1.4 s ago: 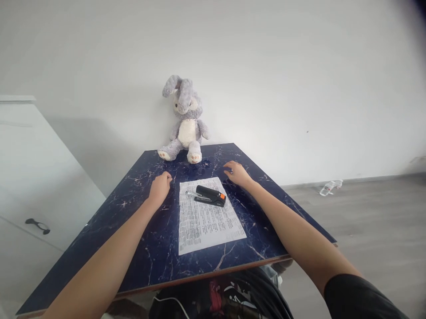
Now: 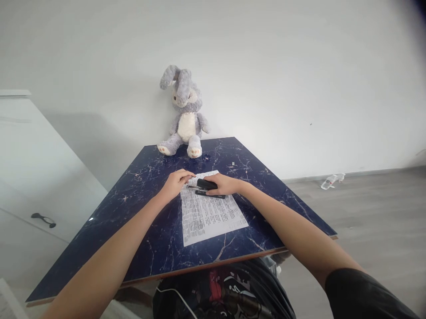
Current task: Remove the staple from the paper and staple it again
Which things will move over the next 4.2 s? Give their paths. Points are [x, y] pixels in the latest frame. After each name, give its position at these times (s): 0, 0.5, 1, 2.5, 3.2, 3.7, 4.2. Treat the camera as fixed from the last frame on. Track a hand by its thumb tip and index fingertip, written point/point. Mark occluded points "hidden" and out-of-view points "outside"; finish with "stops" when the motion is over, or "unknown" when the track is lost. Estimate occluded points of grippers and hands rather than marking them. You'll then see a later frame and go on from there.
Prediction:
black stapler with orange button: [209, 188] [209, 187] [209, 187] [209, 188] [209, 187] [205, 189] [247, 187]
printed white paper: [211, 208] [211, 208] [211, 208] [211, 208] [212, 208] [208, 213] [244, 207]
left hand: [191, 175]/[195, 177] [195, 179]/[196, 176] [195, 183]/[195, 184] [198, 187]/[196, 189] [189, 191]/[192, 187] [197, 192]/[196, 185] [189, 173]/[194, 178]
right hand: [206, 194]/[207, 189] [206, 194]/[208, 189] [206, 194]/[206, 189] [207, 194]/[207, 189] [208, 193]/[208, 189] [204, 195]/[198, 189] [242, 171]/[237, 174]

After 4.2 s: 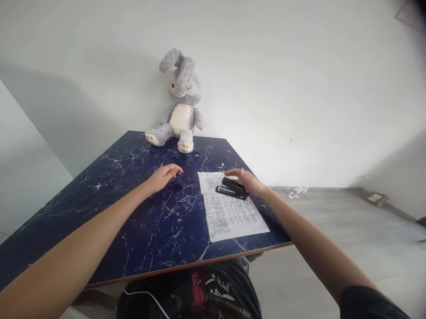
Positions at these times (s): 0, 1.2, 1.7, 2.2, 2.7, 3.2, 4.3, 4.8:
black stapler with orange button: [233, 189] [172, 195] [172, 195] [204, 187] [204, 188] [201, 178] [198, 180] [200, 182]
printed white paper: [230, 207] [168, 222] [205, 211] [202, 208] stops
small silver staple strip: [222, 165] [222, 165] [222, 165] [222, 165] [222, 165] [222, 165] [222, 165] [186, 166]
left hand: [179, 168]/[182, 173] [128, 148]/[136, 154] [188, 186]/[191, 180] [184, 179]/[188, 177] [175, 162]/[185, 170] [173, 159]/[183, 169] [187, 169]/[184, 167] [172, 159]/[174, 159]
right hand: [233, 172]/[226, 175] [164, 176]/[162, 167] [195, 171]/[194, 166] [217, 189]/[205, 182] [216, 190]/[203, 181] [208, 182]/[193, 174] [193, 183]/[194, 175] [207, 166]/[206, 165]

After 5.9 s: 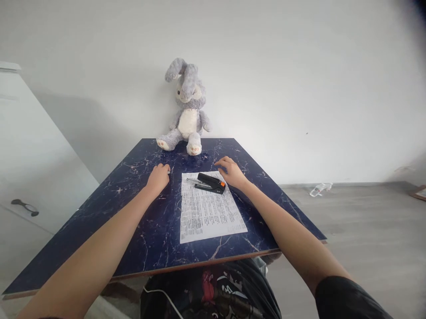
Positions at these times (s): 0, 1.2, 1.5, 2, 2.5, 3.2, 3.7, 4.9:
black stapler with orange button: [210, 183] [209, 182] [209, 182] [209, 183] [209, 184] [225, 186] [233, 187] [233, 187]
printed white paper: [210, 207] [210, 207] [210, 207] [210, 207] [217, 208] [233, 208] [239, 207] [218, 213]
small silver staple strip: [170, 171] [189, 177] [193, 180] hidden hidden hidden hidden hidden
left hand: [164, 173]/[169, 171] [192, 177]/[194, 178] [195, 181]/[197, 181] [195, 182]/[198, 181] [194, 189]/[197, 183] [188, 170]/[188, 173] [182, 164]/[184, 168] [194, 182]/[195, 178]
right hand: [220, 169]/[214, 166] [208, 187]/[202, 179] [208, 186]/[203, 179] [208, 189]/[203, 180] [209, 188]/[208, 184] [224, 194]/[225, 189] [217, 173]/[218, 166] [200, 172]/[198, 170]

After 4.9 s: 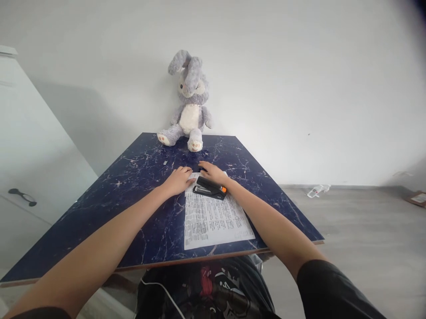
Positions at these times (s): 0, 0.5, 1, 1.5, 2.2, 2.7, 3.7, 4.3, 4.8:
black stapler with orange button: [210, 188] [218, 175] [241, 170] [243, 175] [239, 174] [240, 173] [245, 172] stops
printed white paper: [216, 210] [213, 203] [206, 189] [205, 188] [199, 190] [199, 191] [199, 198] stops
left hand: [194, 178]/[195, 174] [192, 174]/[192, 173] [188, 165]/[184, 161] [188, 162]/[183, 159] [185, 160]/[181, 154] [186, 159]/[187, 158] [190, 162]/[191, 162] stops
right hand: [200, 168]/[198, 166] [211, 172]/[214, 171] [240, 168]/[232, 162] [239, 180]/[230, 169] [235, 176]/[225, 167] [237, 178]/[225, 168] [240, 175]/[229, 166] stops

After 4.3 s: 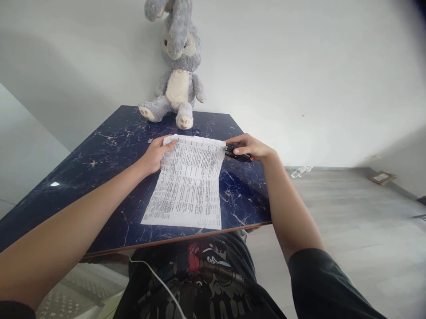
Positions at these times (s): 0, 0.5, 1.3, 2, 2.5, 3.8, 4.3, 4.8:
black stapler with orange button: [238, 152] [238, 153] [235, 155] [227, 148] [202, 166] [196, 166] [192, 167] [193, 153]
printed white paper: [188, 182] [188, 182] [186, 184] [193, 184] [200, 183] [192, 182] [188, 182] [186, 183]
left hand: [178, 142]/[180, 142] [180, 142]/[180, 142] [178, 142]/[178, 141] [188, 173]/[195, 163] [183, 161]/[193, 158] [179, 155]/[188, 154] [169, 138]/[177, 147] [179, 141]/[183, 145]
right hand: [233, 153]/[221, 147] [233, 152]/[221, 148] [224, 151]/[220, 152] [220, 144]/[222, 143] [195, 166]/[201, 165] [192, 169]/[190, 166] [199, 178]/[184, 164] [200, 157]/[184, 152]

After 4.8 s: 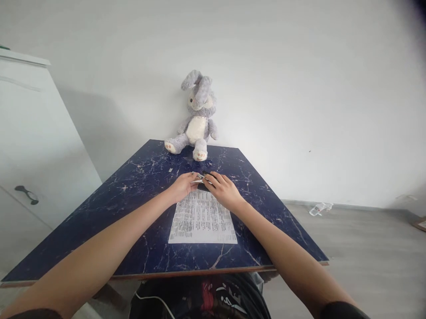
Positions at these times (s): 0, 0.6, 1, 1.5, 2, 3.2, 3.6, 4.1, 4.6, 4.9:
black stapler with orange button: [208, 183] [206, 191] [209, 194] [208, 192] stops
small silver staple strip: [170, 170] [170, 170] [170, 170] [175, 172] [179, 173] [192, 178] hidden hidden hidden hidden
left hand: [198, 172]/[200, 175] [194, 170]/[194, 172] [204, 185]/[204, 186] [175, 172]/[172, 164] [175, 176]/[181, 175] [195, 177]/[196, 178] [194, 185]/[200, 184] [194, 186]/[197, 188] stops
right hand: [215, 187]/[201, 182] [207, 198]/[206, 191] [207, 187]/[204, 188] [242, 179]/[236, 179] [234, 177]/[226, 173] [209, 196]/[206, 185] stops

